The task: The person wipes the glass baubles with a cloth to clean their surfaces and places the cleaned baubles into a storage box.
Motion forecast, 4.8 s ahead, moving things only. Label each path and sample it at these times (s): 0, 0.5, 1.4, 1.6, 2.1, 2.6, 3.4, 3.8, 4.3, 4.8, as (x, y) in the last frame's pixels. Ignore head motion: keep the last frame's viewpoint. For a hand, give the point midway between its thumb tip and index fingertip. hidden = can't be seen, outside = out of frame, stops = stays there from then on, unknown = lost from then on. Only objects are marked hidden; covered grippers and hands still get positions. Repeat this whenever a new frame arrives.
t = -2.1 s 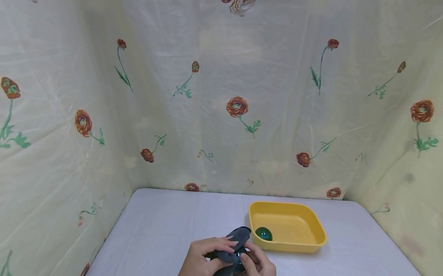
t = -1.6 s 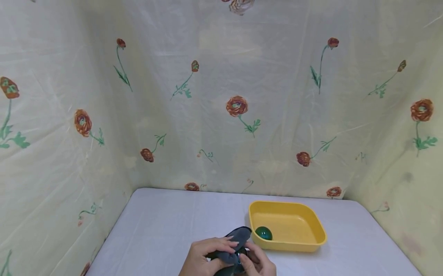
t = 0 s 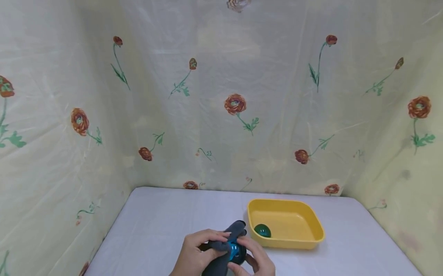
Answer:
blue glass bauble: (237, 253) (242, 246) (255, 236) (259, 235) (266, 230) (271, 227) (278, 223) (281, 225) stops
dark gray cloth: (221, 250) (221, 251) (211, 247) (210, 247) (208, 246) (208, 246) (206, 244) (198, 244) (197, 246) (206, 251)
left hand: (236, 233) (236, 234) (226, 229) (224, 229) (222, 227) (221, 228) (220, 226) (214, 226) (214, 230) (222, 238)
right hand: (239, 239) (246, 234) (260, 226) (263, 225) (269, 222) (273, 218) (280, 213) (283, 214) stops

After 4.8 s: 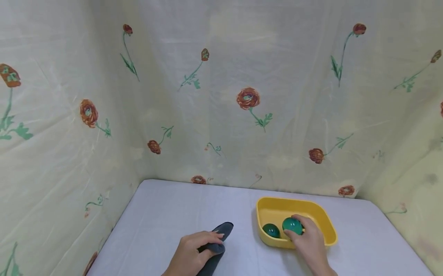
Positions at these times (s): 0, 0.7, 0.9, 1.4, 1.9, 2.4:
dark gray cloth: (214, 250) (226, 254) (227, 255) (223, 256) stops
left hand: (230, 238) (243, 242) (244, 245) (248, 250) (253, 259) (260, 271)

